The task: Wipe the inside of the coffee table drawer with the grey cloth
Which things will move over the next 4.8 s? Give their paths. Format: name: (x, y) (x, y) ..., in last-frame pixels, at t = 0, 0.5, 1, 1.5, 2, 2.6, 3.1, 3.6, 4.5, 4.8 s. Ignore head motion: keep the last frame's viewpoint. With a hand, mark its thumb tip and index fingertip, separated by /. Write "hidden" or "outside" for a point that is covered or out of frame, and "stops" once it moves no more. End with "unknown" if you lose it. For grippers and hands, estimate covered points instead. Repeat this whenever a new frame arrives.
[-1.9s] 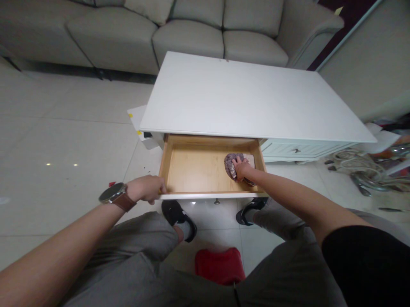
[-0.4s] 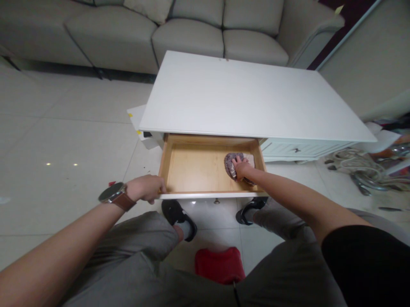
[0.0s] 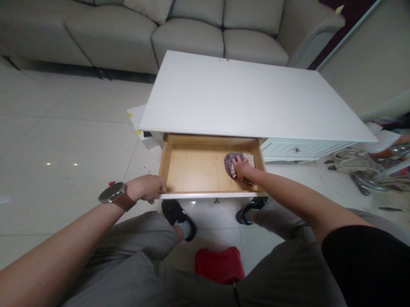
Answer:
grey patterned cloth: (237, 166) (238, 166) (238, 166) (239, 173) (221, 176) (182, 171) (215, 156) (240, 176) (183, 172) (183, 156)
right hand: (238, 184)/(232, 161) (238, 183)/(232, 161) (238, 184)/(232, 161) (239, 189)/(234, 166) (224, 191)/(216, 171) (172, 184)/(174, 164) (210, 168)/(212, 150) (236, 190)/(236, 169) (177, 182)/(176, 169) (180, 155)/(181, 145)

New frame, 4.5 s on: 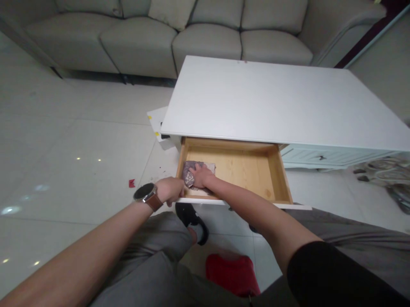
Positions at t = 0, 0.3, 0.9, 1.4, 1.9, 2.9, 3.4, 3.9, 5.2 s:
grey patterned cloth: (197, 175) (198, 159) (185, 173) (218, 151) (270, 167) (259, 202) (210, 193) hidden (286, 187)
left hand: (167, 206)/(181, 198) (168, 205)/(181, 199) (168, 206)/(182, 201) (168, 205)/(180, 200) (166, 208)/(180, 199) (168, 206)/(181, 196) (167, 207)/(172, 197) (167, 205)/(177, 187) (167, 204)/(186, 178)
right hand: (192, 185)/(191, 171) (196, 158)/(197, 148) (189, 179)/(180, 166) (211, 159)/(207, 158) (263, 176)/(260, 173) (253, 203)/(239, 191) (206, 196)/(200, 191) unknown

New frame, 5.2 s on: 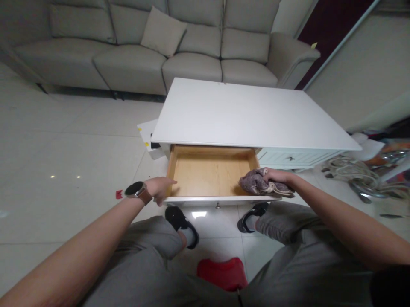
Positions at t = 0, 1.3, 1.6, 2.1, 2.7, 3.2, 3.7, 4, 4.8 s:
grey patterned cloth: (261, 182) (266, 131) stops
wooden drawer with white front: (215, 176) (217, 174) (217, 170) (217, 162) (216, 156) stops
left hand: (157, 206)/(175, 182) (171, 200)/(177, 182) (173, 190)/(175, 175) (178, 167)/(181, 146) (178, 153)/(179, 134) (178, 153)/(180, 133) (178, 149)/(181, 133) (179, 148)/(181, 133) (179, 145)/(181, 132)
right hand: (263, 183)/(253, 180) (263, 200)/(251, 186) (256, 186)/(248, 178) (253, 169)/(247, 152) (246, 157)/(241, 138) (245, 155)/(241, 138) (246, 152)/(241, 138) (246, 150)/(241, 138) (248, 148)/(241, 139)

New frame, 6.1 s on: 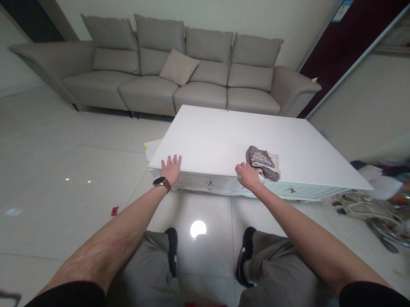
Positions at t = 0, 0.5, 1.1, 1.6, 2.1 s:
left hand: (175, 171)/(184, 158) (222, 226)/(229, 223) (216, 258)/(224, 252) (214, 257)/(223, 252) (237, 269)/(232, 282)
right hand: (240, 176)/(236, 170) (218, 244)/(216, 232) (218, 280)/(218, 264) (219, 279)/(214, 266) outside/(250, 284)

